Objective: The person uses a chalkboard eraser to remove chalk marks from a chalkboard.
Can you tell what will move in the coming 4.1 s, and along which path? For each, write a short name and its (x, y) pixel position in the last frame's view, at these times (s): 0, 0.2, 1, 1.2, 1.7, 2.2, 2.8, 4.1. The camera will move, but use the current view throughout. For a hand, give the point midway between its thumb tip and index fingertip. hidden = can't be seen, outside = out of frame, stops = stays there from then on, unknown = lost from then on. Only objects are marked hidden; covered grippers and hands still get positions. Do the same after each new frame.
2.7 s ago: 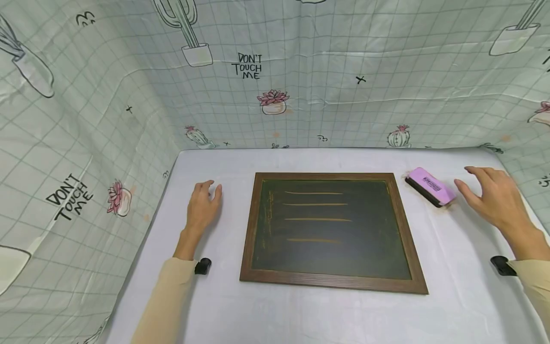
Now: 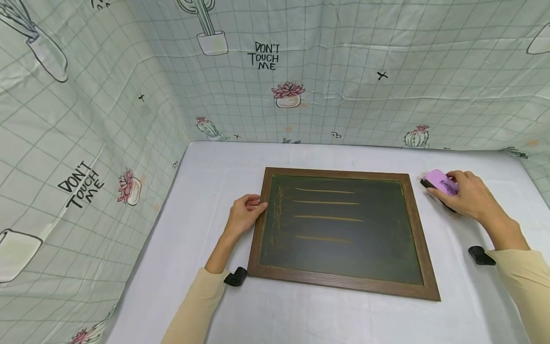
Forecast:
purple chalkboard eraser: (444, 188) (445, 188) (445, 189) (444, 187) (441, 184) (435, 181) (419, 180) (386, 184)
right hand: (438, 183) (440, 184) (441, 185) (440, 184) (437, 181) (430, 180) (414, 180) (382, 185)

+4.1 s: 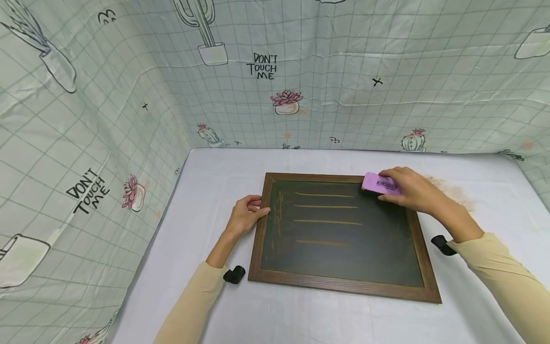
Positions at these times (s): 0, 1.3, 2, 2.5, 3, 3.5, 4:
purple chalkboard eraser: (384, 186) (370, 190) (362, 189) (355, 190) (348, 190) (340, 190) (330, 189)
right hand: (380, 187) (364, 190) (356, 190) (350, 191) (343, 190) (335, 190) (325, 190)

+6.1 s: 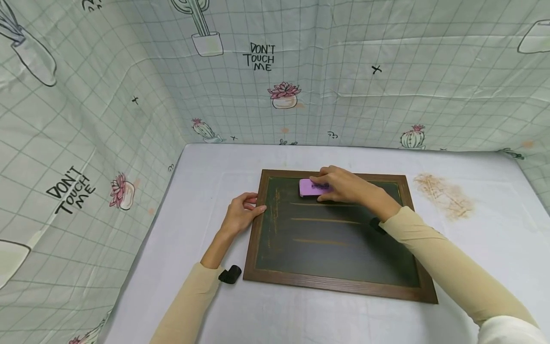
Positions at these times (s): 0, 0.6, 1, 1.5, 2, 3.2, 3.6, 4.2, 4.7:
purple chalkboard eraser: (320, 188) (335, 189) (349, 189) (360, 189) (370, 190) (380, 200) (380, 202) (371, 201) (361, 201)
right hand: (316, 190) (331, 190) (343, 190) (355, 191) (365, 191) (376, 202) (375, 205) (365, 205) (356, 204)

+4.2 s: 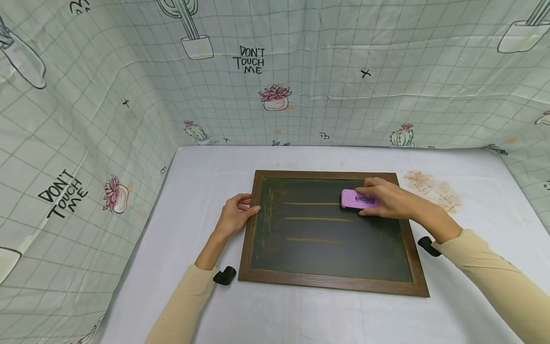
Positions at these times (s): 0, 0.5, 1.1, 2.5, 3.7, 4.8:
purple chalkboard eraser: (363, 200) (353, 199) (343, 199) (313, 200) (298, 200) (319, 200)
right hand: (357, 203) (349, 203) (337, 201) (309, 203) (295, 204) (315, 203)

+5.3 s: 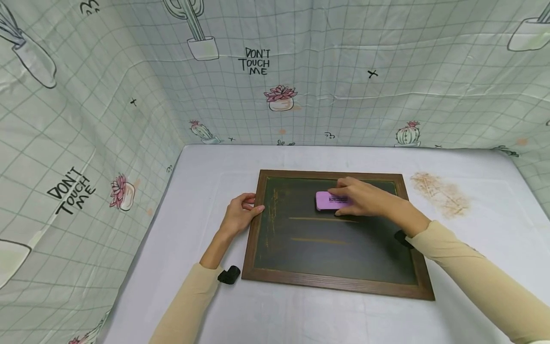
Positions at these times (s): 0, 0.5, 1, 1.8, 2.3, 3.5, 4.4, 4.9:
purple chalkboard eraser: (337, 201) (352, 202) (365, 202) (374, 206) (381, 215) (368, 220) (350, 217) (337, 217)
right hand: (333, 203) (346, 204) (359, 205) (370, 209) (377, 218) (363, 222) (345, 220) (333, 219)

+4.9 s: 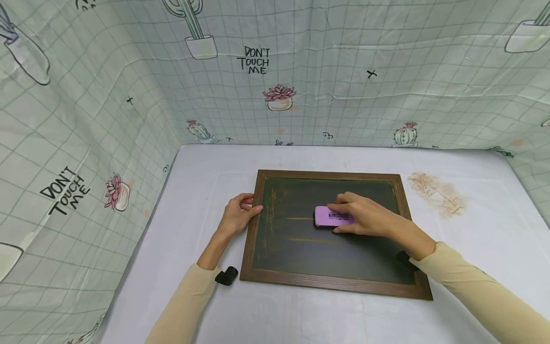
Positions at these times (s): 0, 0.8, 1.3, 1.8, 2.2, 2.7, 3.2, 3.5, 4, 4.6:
purple chalkboard eraser: (336, 217) (321, 217) (310, 218) (303, 218) (306, 219) (317, 218) (330, 218) (339, 219) (352, 220) (362, 221)
right hand: (332, 219) (317, 219) (307, 220) (299, 221) (303, 220) (315, 220) (327, 220) (335, 220) (348, 221) (359, 223)

